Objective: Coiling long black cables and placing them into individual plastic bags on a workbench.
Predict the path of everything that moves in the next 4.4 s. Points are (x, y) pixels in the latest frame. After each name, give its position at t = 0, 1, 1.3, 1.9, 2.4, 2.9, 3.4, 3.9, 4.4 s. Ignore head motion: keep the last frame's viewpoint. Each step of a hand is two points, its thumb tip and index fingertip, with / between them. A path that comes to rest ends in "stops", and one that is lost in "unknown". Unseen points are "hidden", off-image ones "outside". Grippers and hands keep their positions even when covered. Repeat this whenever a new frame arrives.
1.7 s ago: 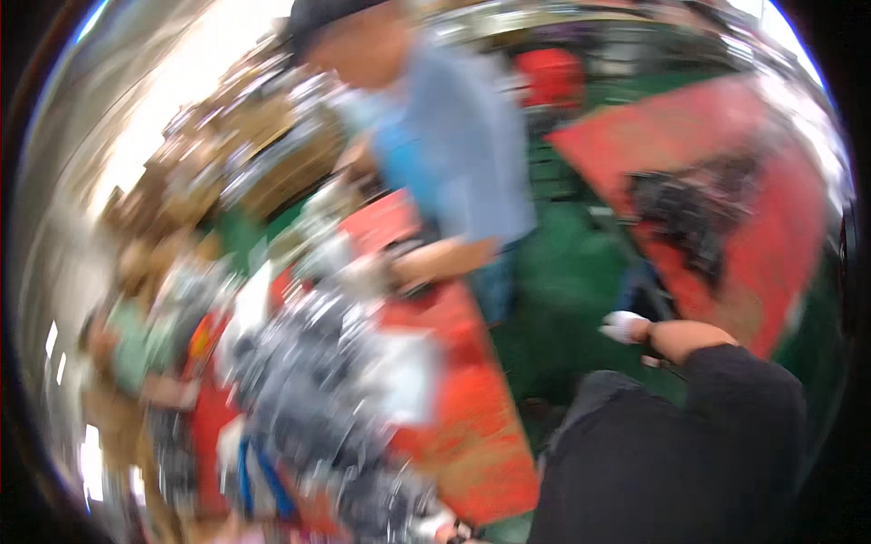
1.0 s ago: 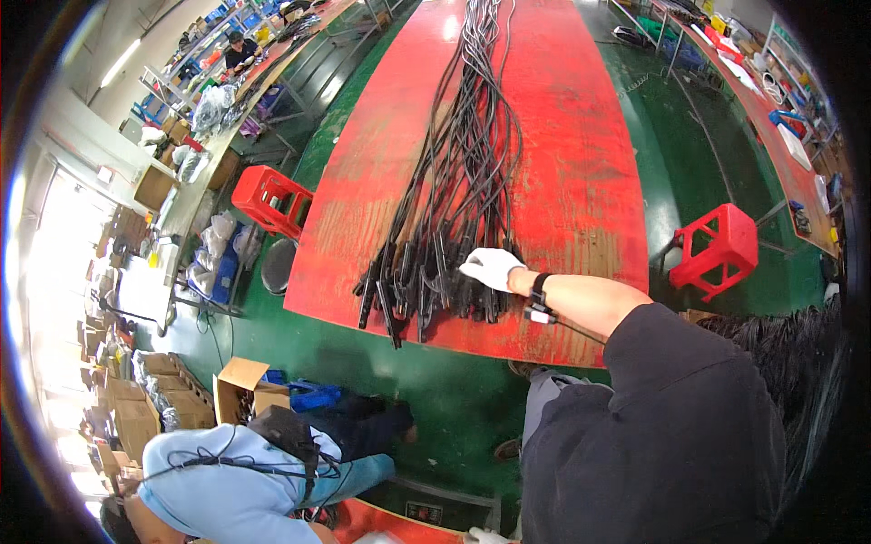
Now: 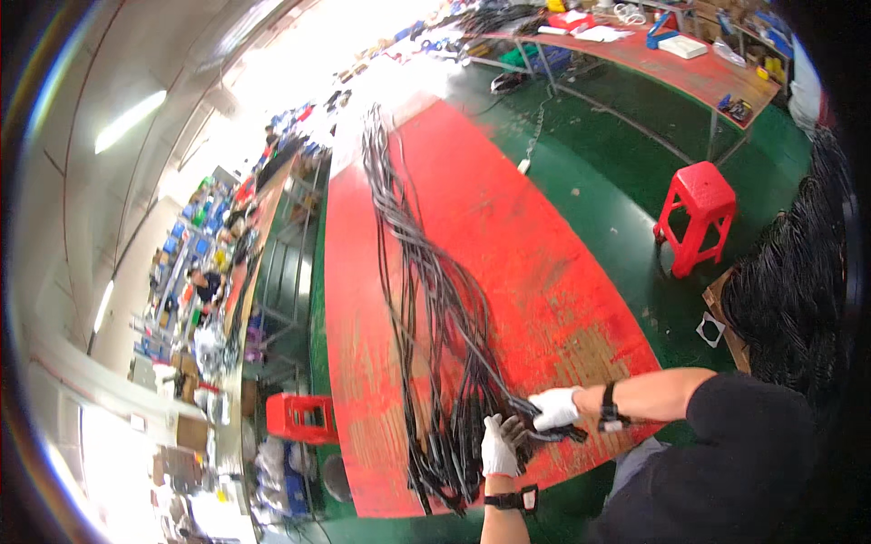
long black cable: (524, 405) (524, 500) outside hidden hidden outside outside hidden hidden
left hand: (488, 418)/(501, 414) (540, 518)/(548, 515) unknown
right hand: (535, 425)/(538, 418) (530, 511)/(512, 516) (511, 502)/(521, 486) outside unknown

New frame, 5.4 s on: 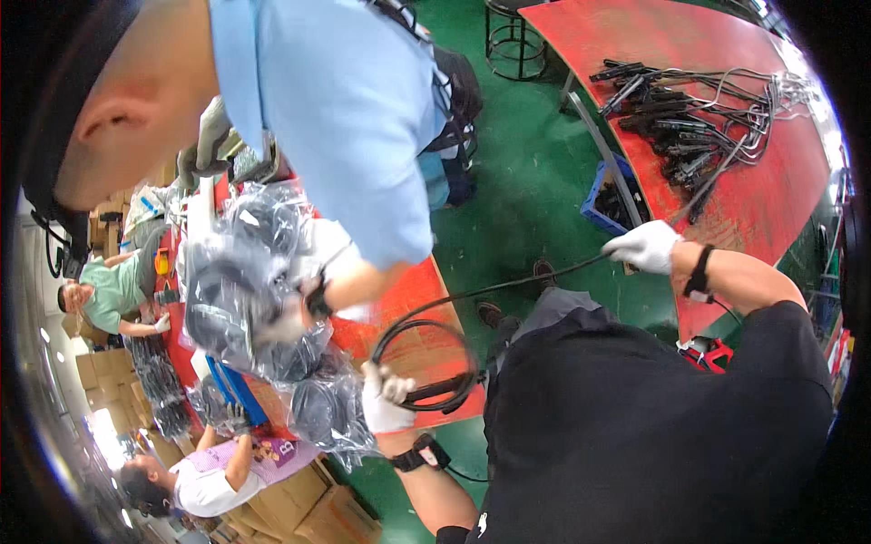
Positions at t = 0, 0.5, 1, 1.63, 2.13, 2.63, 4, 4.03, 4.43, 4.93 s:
long black cable: (425, 364) (344, 391) (428, 308) (450, 364) (321, 377) (360, 316) (350, 382) (340, 391) (308, 369) (418, 297)
left hand: (359, 366)/(381, 380) (290, 417)/(313, 412) (384, 301)/(411, 315) (422, 354)/(416, 370) (259, 398)/(284, 403) (282, 318)/(313, 327) (294, 388)/(306, 402) (287, 386)/(299, 400) (249, 371)/(266, 381) (345, 287)/(367, 304)
right hand: (618, 257)/(611, 252) (498, 335)/(490, 327) (510, 348)/(506, 339) (653, 226)/(649, 212) (480, 333)/(472, 323) (562, 342)/(541, 336) (518, 336)/(514, 326) (510, 337)/(506, 327) (545, 326)/(530, 313) (558, 352)/(543, 343)

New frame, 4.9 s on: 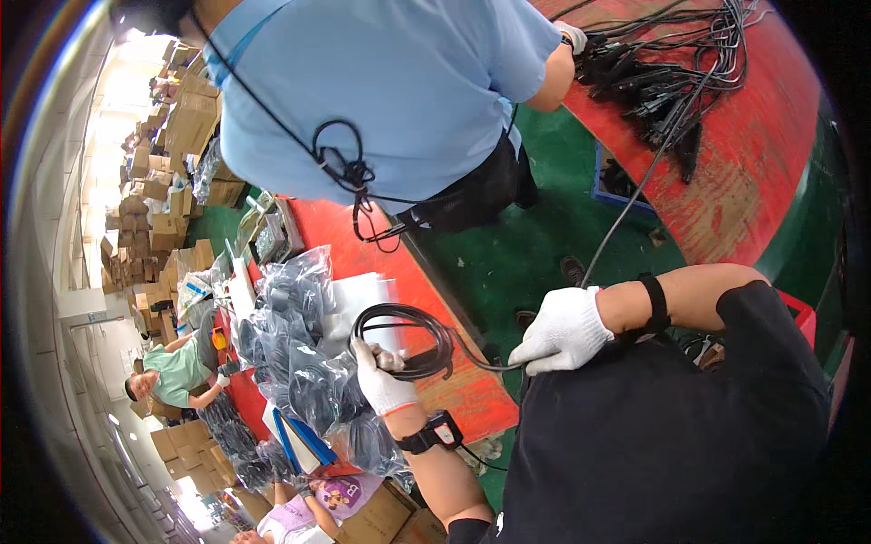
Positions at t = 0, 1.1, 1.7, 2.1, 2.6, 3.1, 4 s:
long black cable: (403, 341) (374, 434) (392, 376) (479, 344) (377, 415) (395, 358) (434, 395)
left hand: (351, 342)/(372, 352) (334, 452)/(344, 458) (371, 378)/(391, 380) (449, 365)/(460, 368) (344, 435)/(352, 442) (352, 357)/(381, 351) (379, 419)/(394, 417)
right hand: (532, 369)/(522, 361) (593, 237)/(579, 229) (464, 399)/(457, 388) (437, 295)/(429, 288) (589, 288)/(577, 282) (445, 385)/(440, 376) (586, 228)/(579, 218)

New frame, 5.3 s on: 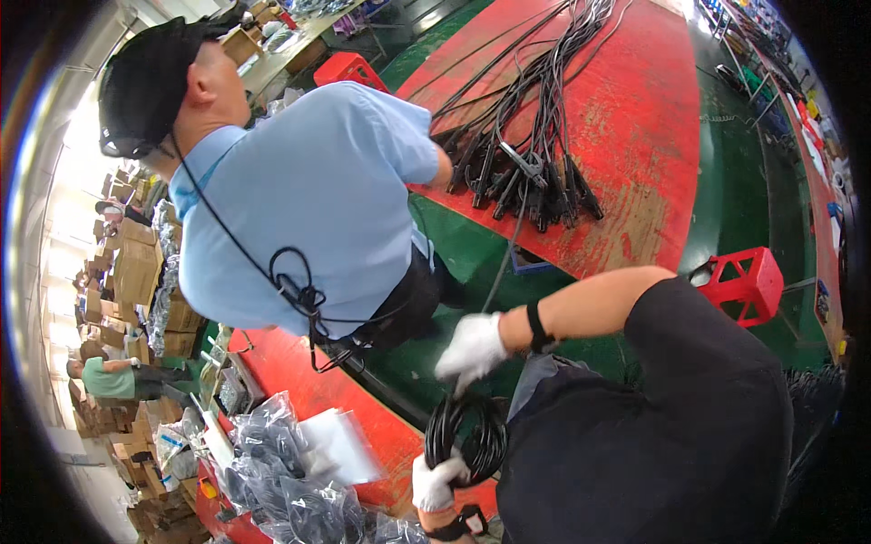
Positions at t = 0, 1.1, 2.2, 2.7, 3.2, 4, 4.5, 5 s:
long black cable: (465, 438) (365, 496) (411, 416) (448, 443) (393, 512) (366, 494) (428, 417) (414, 514)
left hand: (455, 464)/(457, 462) (332, 523)/(343, 526) (356, 439)/(397, 406) (429, 430)/(450, 426) outside/(371, 537) (340, 509)/(348, 506) (440, 448)/(428, 415) outside
right hand: (466, 387)/(460, 368) (498, 394)/(483, 390) (439, 431)/(432, 424) (436, 450)/(425, 441) (447, 335)/(433, 331) (506, 430)/(492, 431) (423, 439)/(413, 426) (445, 385)/(437, 375)

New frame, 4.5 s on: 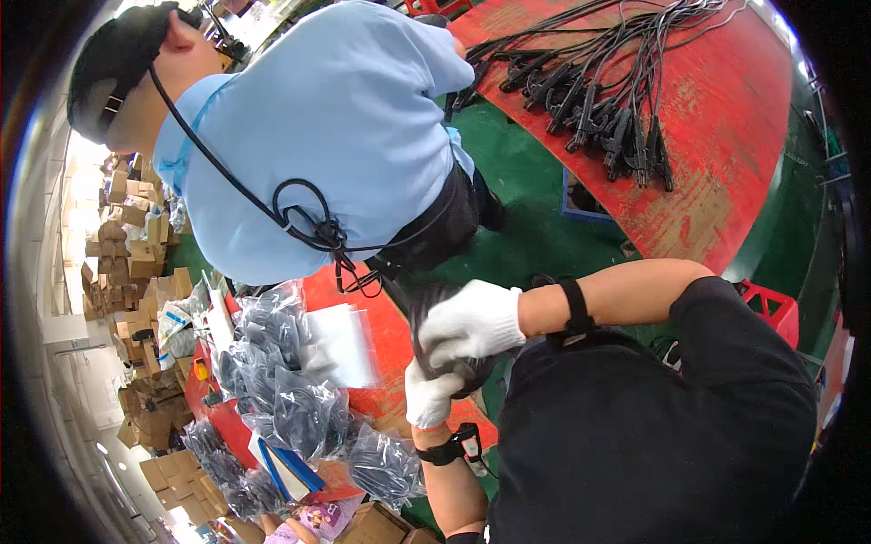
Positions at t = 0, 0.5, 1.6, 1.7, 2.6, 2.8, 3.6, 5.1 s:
long black cable: (449, 340) (402, 438) (396, 428) (397, 425) (440, 390) (435, 402) (436, 385) (447, 391)
left hand: (451, 376)/(448, 337) (365, 483)/(370, 467) (387, 450)/(386, 436) (388, 447)/(386, 432) (442, 394)/(434, 388) (444, 401)/(439, 399) (474, 393)/(471, 391) (376, 364)/(373, 364)
right hand: (439, 364)/(432, 347) (470, 308)/(465, 295) (446, 400)/(438, 397) (444, 404)/(435, 402) (463, 401)/(456, 389) (428, 370)/(434, 374) (434, 365)/(418, 348) (421, 347)/(429, 338)

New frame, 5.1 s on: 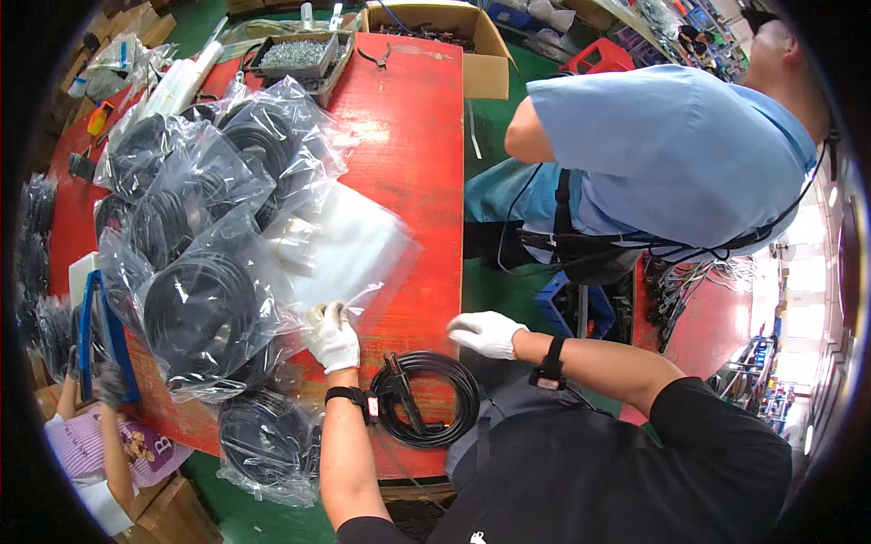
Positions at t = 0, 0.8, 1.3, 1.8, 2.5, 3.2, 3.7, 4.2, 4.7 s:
clear plastic bag: (351, 258) (354, 287) (347, 275) (351, 274) (341, 276) (367, 315) (354, 358) (344, 362) (375, 355)
left hand: (345, 310)/(338, 307) (342, 363)/(335, 359) (369, 337)/(364, 333) (388, 344)/(370, 333) (352, 325)/(349, 323) (340, 359)/(335, 369) (349, 410)/(351, 411) (346, 413)/(363, 397) (371, 409)/(377, 409)
right hand: (454, 339)/(453, 332) (374, 325)/(373, 334) (366, 322)/(376, 328) (378, 319)/(378, 325) (380, 330)/(365, 311) (412, 293)/(424, 286) (385, 361)/(400, 361) (378, 358)/(384, 359) (414, 344)/(410, 343)

